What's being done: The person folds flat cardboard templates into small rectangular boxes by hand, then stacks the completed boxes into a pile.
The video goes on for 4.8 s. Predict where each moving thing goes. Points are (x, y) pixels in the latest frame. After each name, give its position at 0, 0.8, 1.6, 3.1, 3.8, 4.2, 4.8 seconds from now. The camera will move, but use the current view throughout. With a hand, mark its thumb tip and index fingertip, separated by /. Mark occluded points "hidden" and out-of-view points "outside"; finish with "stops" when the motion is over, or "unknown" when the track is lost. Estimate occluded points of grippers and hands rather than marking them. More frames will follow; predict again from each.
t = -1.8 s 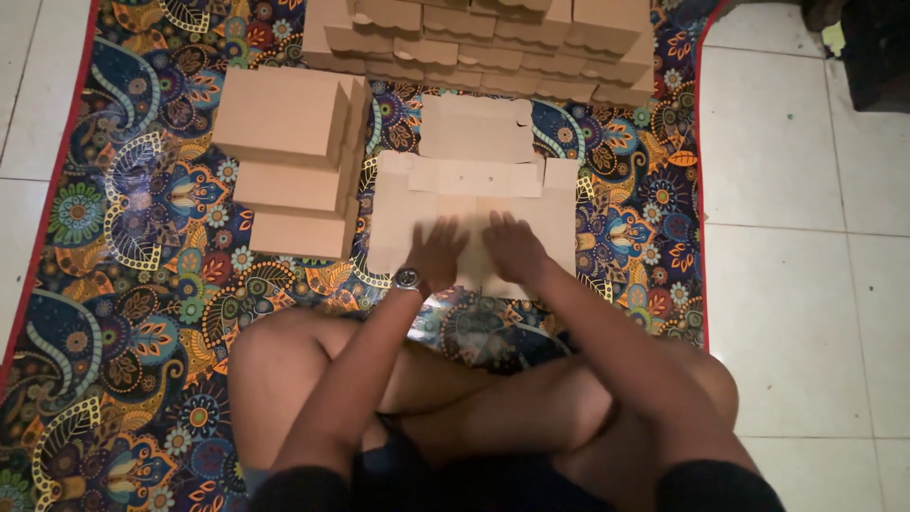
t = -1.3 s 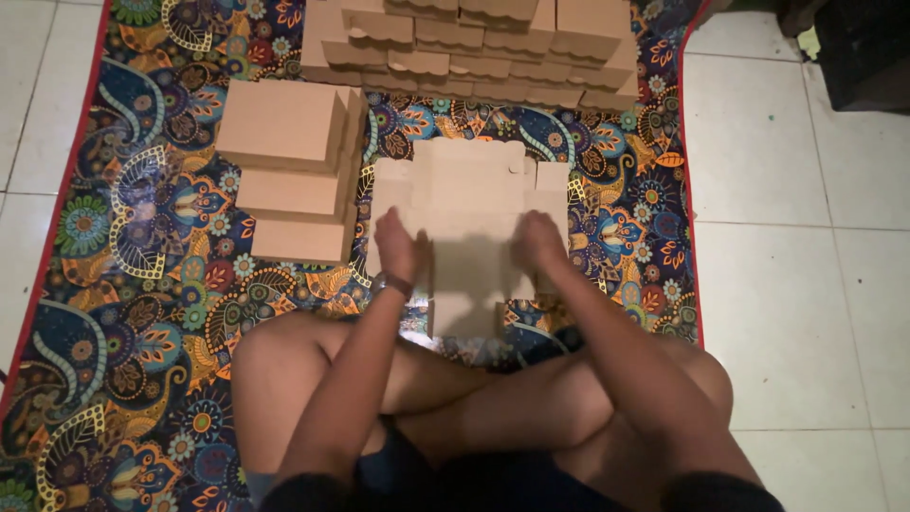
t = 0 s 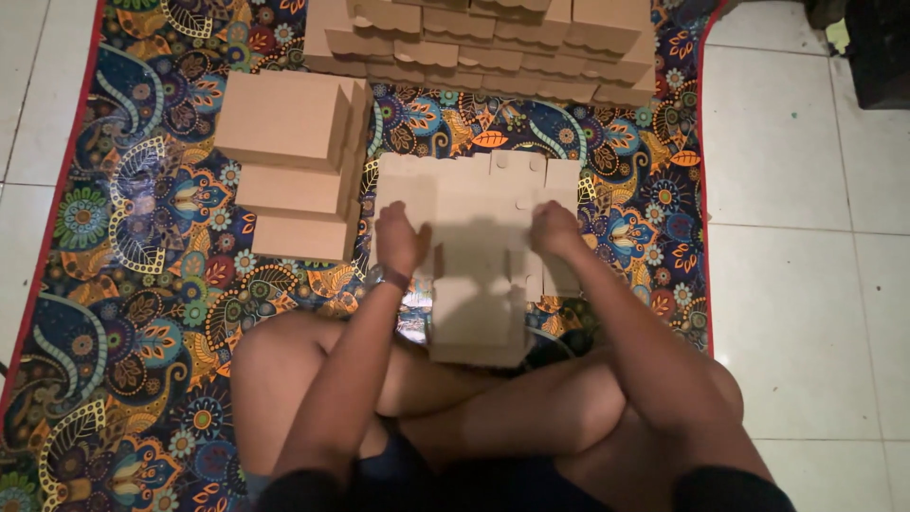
brown cardboard box template: (478, 259) (472, 263) (471, 264) (460, 243) (467, 228) (462, 232) (470, 228)
left hand: (429, 228)/(407, 213) (443, 233)/(447, 229) (449, 242)/(440, 191) (441, 305)/(439, 303) (424, 279)/(425, 284) (428, 272)/(431, 267) (446, 294)/(433, 270)
right hand: (528, 242)/(528, 234) (501, 232)/(514, 220) (486, 241)/(493, 207) (481, 336)/(477, 330) (494, 279)/(492, 274) (487, 296)/(486, 255) (490, 317)/(486, 282)

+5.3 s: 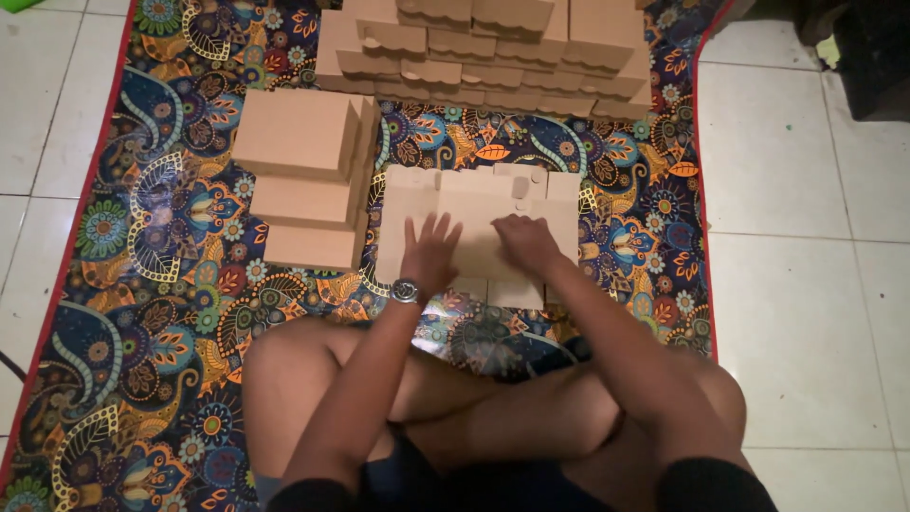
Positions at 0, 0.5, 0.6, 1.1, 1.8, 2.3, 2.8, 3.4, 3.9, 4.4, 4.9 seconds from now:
brown cardboard box template: (478, 228) (479, 229) (478, 231) (482, 256) (478, 258) (477, 272) (477, 273) (474, 286) (478, 266) (476, 270) (483, 272)
left hand: (453, 271)/(456, 225) (459, 272)/(452, 213) (455, 264)/(451, 214) (449, 239)/(422, 212) (437, 200)/(432, 180) (442, 229)/(446, 218) (444, 219)/(441, 202) (455, 233)/(459, 232) (454, 225)/(459, 217) (458, 246)/(471, 235) (451, 247)/(464, 233)
right hand: (499, 253)/(497, 226) (495, 279)/(499, 225) (493, 267)/(501, 226) (526, 245)/(537, 232) (532, 193)/(528, 171) (521, 225)/(517, 200) (525, 226)/(511, 202) (491, 243)/(494, 238) (511, 217)/(512, 237) (489, 234)/(479, 214) (552, 264)/(554, 238)

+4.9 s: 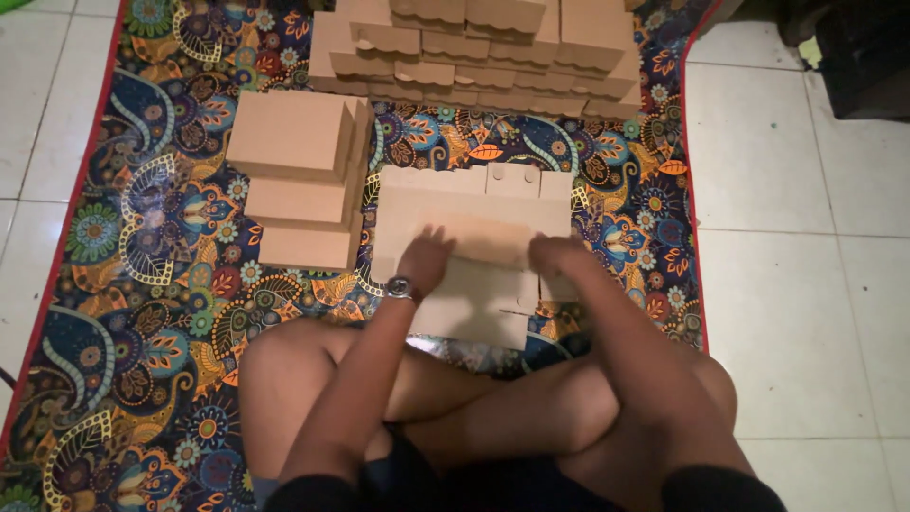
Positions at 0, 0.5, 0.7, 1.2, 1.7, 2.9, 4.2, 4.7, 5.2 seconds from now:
brown cardboard box template: (472, 277) (474, 254) (472, 266) (469, 267) (468, 272) (473, 223) stops
left hand: (439, 253)/(453, 238) (443, 247)/(451, 239) (447, 299)/(448, 302) (455, 314)/(464, 297) (460, 269)/(448, 275) (420, 255)/(411, 252) (446, 262)/(444, 273) (448, 266)/(445, 274) (463, 275)/(461, 284)
right hand: (541, 269)/(542, 243) (572, 238)/(580, 238) (566, 235)/(569, 228) (465, 285)/(456, 249) (550, 264)/(558, 259) (455, 285)/(459, 283) (462, 273)/(458, 269) (453, 282)/(455, 273) (463, 272)/(463, 270)

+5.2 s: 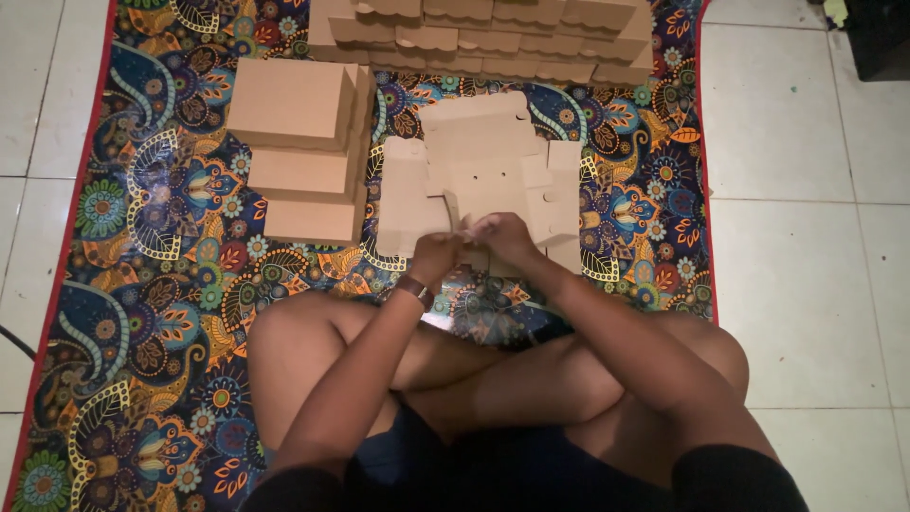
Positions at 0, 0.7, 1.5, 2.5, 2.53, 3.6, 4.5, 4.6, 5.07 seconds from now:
brown cardboard box template: (488, 185) (489, 183) (488, 179) (467, 184) (468, 185) (471, 175) (480, 166) (477, 170) (497, 197)
left hand: (471, 239)/(470, 249) (459, 236)/(458, 240) (463, 238)/(459, 240) (445, 230)/(440, 227) (453, 232)/(449, 229) (479, 234)/(487, 218) (446, 200)/(396, 175) (436, 193)/(393, 186) (521, 250)/(515, 223)
right hand: (471, 237)/(471, 235) (474, 238)/(470, 234) (472, 235)/(468, 229) (559, 341)/(554, 331) (553, 322)/(548, 312) (499, 221)/(500, 226) (511, 209)/(523, 191) (520, 213)/(526, 188) (528, 176)/(527, 172)

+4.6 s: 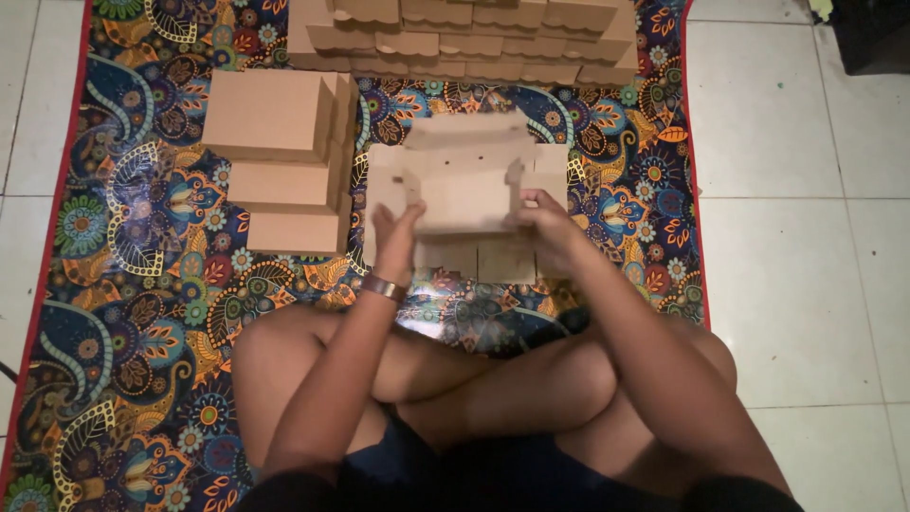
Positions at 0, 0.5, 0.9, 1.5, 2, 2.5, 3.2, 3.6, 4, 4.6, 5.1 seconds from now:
brown cardboard box template: (464, 178) (483, 206) (509, 208) (505, 216) (501, 212) (505, 215) (459, 198) (428, 199) (434, 206) (433, 208) (444, 205)
left hand: (422, 202)/(380, 196) (508, 258)/(501, 231) (468, 224)/(466, 215) (461, 222)/(462, 225) (474, 236)/(472, 234) (475, 228)/(471, 230) (429, 201)/(406, 202) (456, 215)/(446, 217) (453, 218)/(459, 208) (481, 234)/(479, 218) (480, 238)/(482, 216)
right hand: (506, 220)/(513, 195) (513, 183)/(513, 179) (500, 209)/(495, 207) (475, 237)/(476, 234) (482, 234)/(477, 225) (469, 234)/(468, 231) (492, 219)/(519, 186) (471, 265)/(484, 220) (484, 237)/(485, 232) (478, 229)/(482, 233) (471, 225)/(489, 214)

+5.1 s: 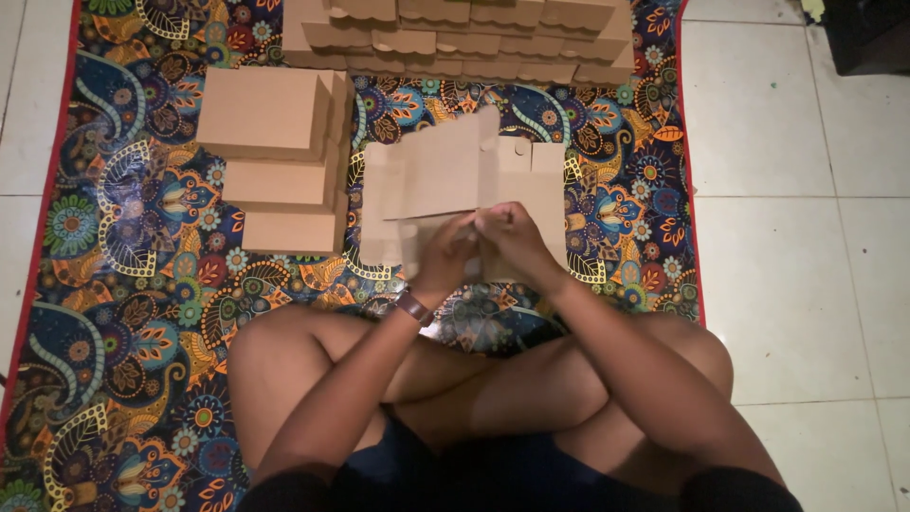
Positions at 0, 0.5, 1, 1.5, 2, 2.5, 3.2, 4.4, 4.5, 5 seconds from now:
brown cardboard box template: (441, 203) (469, 196) (479, 193) (463, 204) (485, 226) (482, 212) (484, 226) (459, 225) (459, 224) (450, 226)
left hand: (477, 237)/(479, 215) (489, 263)/(488, 248) (421, 188)/(383, 170) (412, 190)/(416, 180) (461, 217)/(461, 210) (465, 218)/(461, 211) (476, 215)/(461, 202) (404, 190)/(399, 196) (401, 187)/(391, 193) (402, 177)/(387, 185)
right hand: (468, 224)/(485, 213) (475, 215)/(505, 198) (524, 212)/(524, 197) (497, 205)/(524, 181) (494, 210)/(491, 222) (465, 229)/(465, 214) (501, 189)/(496, 204) (511, 207)/(510, 204) (526, 205)/(538, 187) (501, 203)/(505, 211)

